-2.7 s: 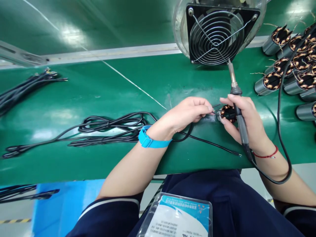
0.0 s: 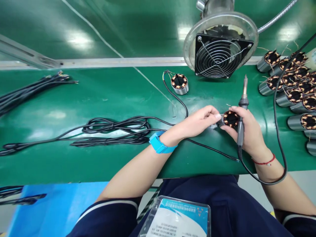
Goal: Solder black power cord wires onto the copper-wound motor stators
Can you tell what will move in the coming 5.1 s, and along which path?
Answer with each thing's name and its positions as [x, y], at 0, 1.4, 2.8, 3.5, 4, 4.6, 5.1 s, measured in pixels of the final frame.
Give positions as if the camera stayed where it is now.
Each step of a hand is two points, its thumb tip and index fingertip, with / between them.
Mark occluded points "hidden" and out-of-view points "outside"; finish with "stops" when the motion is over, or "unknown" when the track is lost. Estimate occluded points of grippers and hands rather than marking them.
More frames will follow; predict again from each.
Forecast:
soldering iron: [242, 118] [258, 123] [258, 130] [269, 133] [258, 146] [254, 144] [252, 144]
copper-wound motor stator: [229, 120] [238, 121] [243, 121] [238, 120] [229, 119] stops
black power cord: [113, 140] [114, 142] [117, 145] [115, 143] stops
thin silver solder wire: [123, 58] [123, 58] [123, 58] [131, 64] [132, 74] [136, 75] [135, 74]
left hand: [187, 117]/[185, 121] [184, 157]/[185, 155] [198, 125]/[190, 111] [184, 109]/[185, 112] [182, 108]/[185, 111] stops
right hand: [187, 126]/[194, 106] [204, 120]/[210, 99] [193, 126]/[203, 107] [214, 119]/[223, 100] [214, 136]/[213, 130] [214, 137]/[215, 128] [207, 136]/[212, 125]

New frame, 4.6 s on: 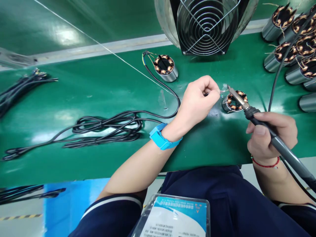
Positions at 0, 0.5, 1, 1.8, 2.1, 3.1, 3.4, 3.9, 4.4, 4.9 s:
soldering iron: [269, 132] [266, 131] [274, 116] [259, 108] [255, 112] [261, 121] [273, 141] [265, 140] [265, 139] [264, 120]
copper-wound motor stator: [235, 102] [235, 102] [241, 102] [241, 103] [237, 103] stops
thin silver solder wire: [116, 56] [115, 55] [110, 51] [107, 51] [112, 53] [111, 57] [110, 60] [111, 61] [111, 61] [113, 57]
left hand: [179, 93]/[180, 95] [179, 93]/[181, 95] [178, 92]/[178, 92] [181, 97]/[181, 101] [178, 103]/[179, 106] [180, 103]/[179, 107] [179, 104]/[179, 108] [178, 103]/[178, 107] [179, 102]/[178, 106] [179, 101]/[178, 105]
right hand: [216, 125]/[217, 115] [208, 124]/[214, 111] [207, 109]/[217, 83] [192, 103]/[200, 79] [195, 105]/[200, 83] [201, 112]/[205, 93] [217, 135]/[222, 122] [212, 134]/[215, 124] [211, 133]/[216, 122] [205, 115]/[217, 87]

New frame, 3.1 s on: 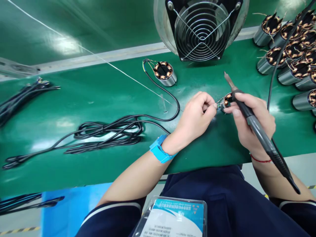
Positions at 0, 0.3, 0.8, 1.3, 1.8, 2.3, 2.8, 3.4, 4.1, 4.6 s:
soldering iron: [252, 118] [264, 137] [257, 135] [257, 135] [255, 117] [243, 111] [254, 112] [255, 113] [261, 147] [262, 142]
copper-wound motor stator: [228, 103] [230, 103] [230, 103] [230, 103] [230, 103] [232, 103] [235, 103] [234, 105] [231, 105] [231, 105]
thin silver solder wire: [111, 65] [111, 66] [112, 68] [111, 68] [113, 64] [107, 55] [117, 61] stops
left hand: [178, 105]/[177, 108] [177, 105]/[177, 109] [176, 105]/[176, 108] [177, 104]/[176, 107] [177, 102]/[176, 107] [179, 103]/[182, 108] [179, 108]/[184, 112] [179, 109]/[181, 112] [178, 107]/[180, 110] [179, 106]/[179, 110]
right hand: [198, 113]/[200, 95] [214, 133]/[217, 121] [209, 133]/[211, 123] [208, 132]/[211, 121] [202, 115]/[211, 89] [191, 107]/[191, 87] [195, 109]/[201, 86] [201, 109]/[207, 88] [211, 141]/[211, 131] [210, 136]/[216, 123]

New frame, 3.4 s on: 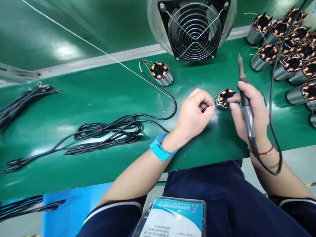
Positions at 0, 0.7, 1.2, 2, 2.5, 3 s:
soldering iron: [246, 105] [252, 137] [253, 131] [248, 104] [233, 104] [235, 106]
copper-wound motor stator: [226, 99] [223, 99] [223, 99] [227, 98] [222, 107] [226, 110]
left hand: [174, 106]/[177, 109] [174, 104]/[175, 107] [175, 103]/[175, 107] [176, 105]/[175, 101] [177, 105]/[172, 107] [178, 105]/[176, 115]
right hand: [196, 105]/[200, 83] [206, 135]/[205, 125] [205, 130]/[209, 117] [193, 106]/[191, 83] [185, 114]/[182, 90] [184, 108]/[181, 95]

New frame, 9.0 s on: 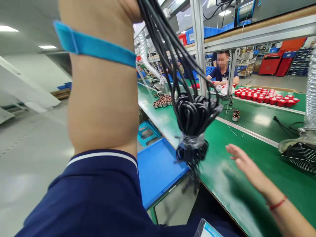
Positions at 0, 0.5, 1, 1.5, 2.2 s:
bundle of black power cords: hidden [267, 192] [270, 180] [267, 169] [281, 167]
clear plastic wrap: hidden [275, 199] [289, 193] [286, 179] [300, 176]
right hand: [205, 160]/[195, 148] outside [234, 179]/[238, 166] [238, 173]/[242, 168] [260, 156]/[260, 159]

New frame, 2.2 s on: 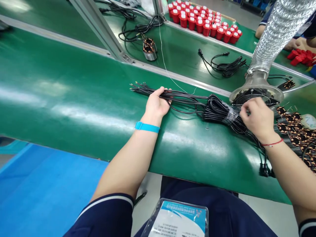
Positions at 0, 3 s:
bundle of black power cords: [218, 111] [169, 146]
left hand: [128, 86]/[127, 87] [239, 109]/[209, 128]
right hand: [208, 106]/[206, 108] [274, 116]/[222, 121]

